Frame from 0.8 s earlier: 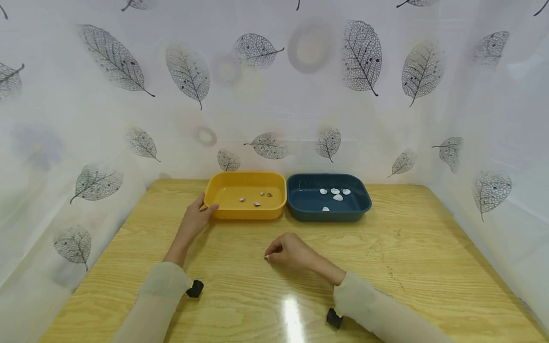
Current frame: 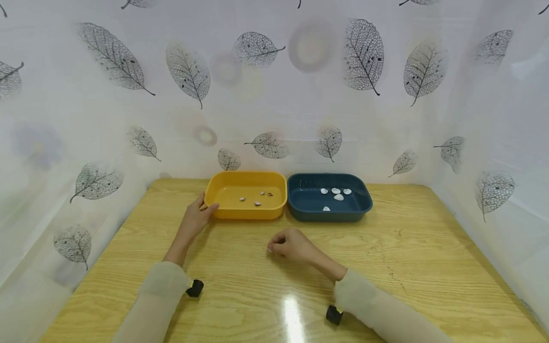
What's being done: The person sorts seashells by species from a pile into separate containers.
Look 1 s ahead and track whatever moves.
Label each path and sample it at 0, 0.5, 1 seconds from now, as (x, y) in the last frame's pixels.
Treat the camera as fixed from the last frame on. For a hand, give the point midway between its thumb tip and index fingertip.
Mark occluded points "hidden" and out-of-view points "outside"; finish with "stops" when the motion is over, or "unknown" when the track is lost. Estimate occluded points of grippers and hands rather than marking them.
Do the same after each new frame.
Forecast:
small pale seashell: (269, 251) (270, 221) (271, 191)
right hand: (268, 249) (269, 220) (270, 191)

